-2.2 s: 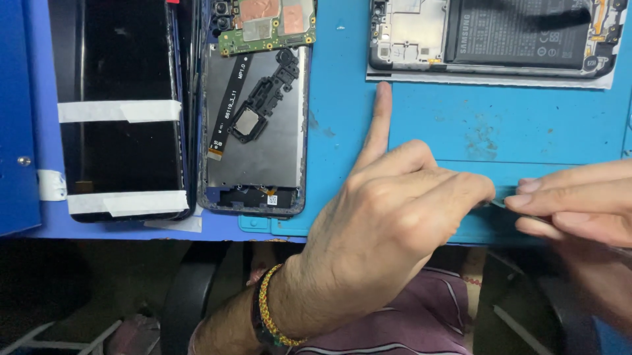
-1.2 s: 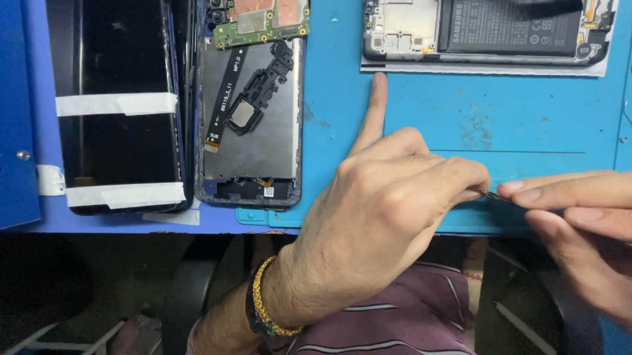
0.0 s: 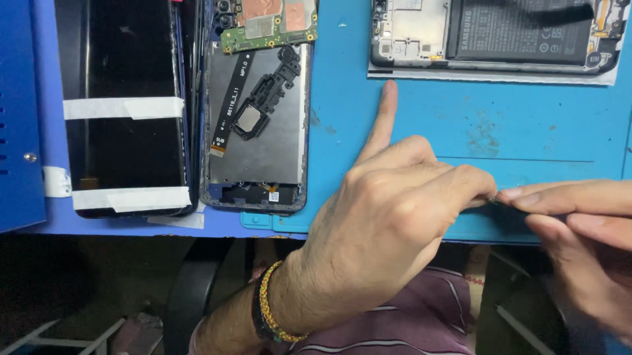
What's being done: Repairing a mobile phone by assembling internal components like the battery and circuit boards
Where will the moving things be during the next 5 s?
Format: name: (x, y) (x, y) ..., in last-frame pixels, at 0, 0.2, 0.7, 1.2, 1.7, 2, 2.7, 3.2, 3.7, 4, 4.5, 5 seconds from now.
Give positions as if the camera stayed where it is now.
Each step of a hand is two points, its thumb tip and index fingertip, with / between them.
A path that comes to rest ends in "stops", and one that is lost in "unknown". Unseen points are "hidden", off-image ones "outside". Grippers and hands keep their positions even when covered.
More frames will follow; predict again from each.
left hand: (450, 181)/(482, 193) (449, 183)/(482, 192) (453, 183)/(482, 194) (452, 180)/(481, 193) (451, 183)/(481, 193) (455, 182)/(484, 193) (454, 183)/(481, 197) (463, 183)/(482, 195) (459, 182)/(485, 194) (456, 184)/(479, 197) (464, 186)/(481, 199) (483, 188)/(485, 195)
right hand: (537, 212)/(525, 206) (539, 210)/(529, 214) (539, 210)/(525, 209) (535, 209)/(517, 208) (537, 210)/(521, 209) (525, 213)/(517, 205) (531, 223)/(522, 207) (539, 214)/(529, 211) (542, 218)/(547, 217) (534, 217)/(531, 210) (563, 218)/(551, 215) (534, 215)/(529, 217)

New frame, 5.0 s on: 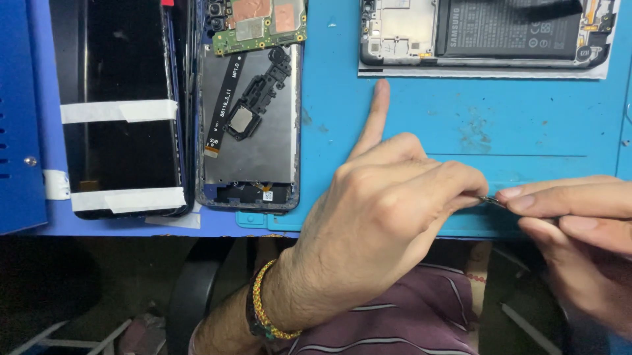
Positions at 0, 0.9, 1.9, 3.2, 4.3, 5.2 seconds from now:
left hand: (473, 185)/(474, 192) (469, 183)/(472, 191) (457, 178)/(471, 190) (473, 187)/(475, 190) (476, 190)/(475, 187) (467, 182)/(476, 190)
right hand: (530, 212)/(526, 214) (547, 230)/(577, 224) (529, 210)/(528, 206) (540, 213)/(535, 210) (536, 226)/(573, 225) (537, 217)/(539, 210)

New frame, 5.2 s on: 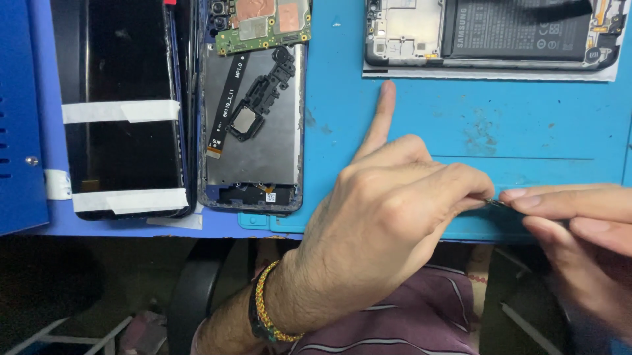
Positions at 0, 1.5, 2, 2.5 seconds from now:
left hand: (472, 186)/(481, 194) (473, 187)/(479, 197) (472, 188)/(476, 196) (482, 196)/(479, 197)
right hand: (540, 220)/(543, 213) (544, 218)/(534, 209) (535, 225)/(572, 231) (541, 237)/(582, 230)

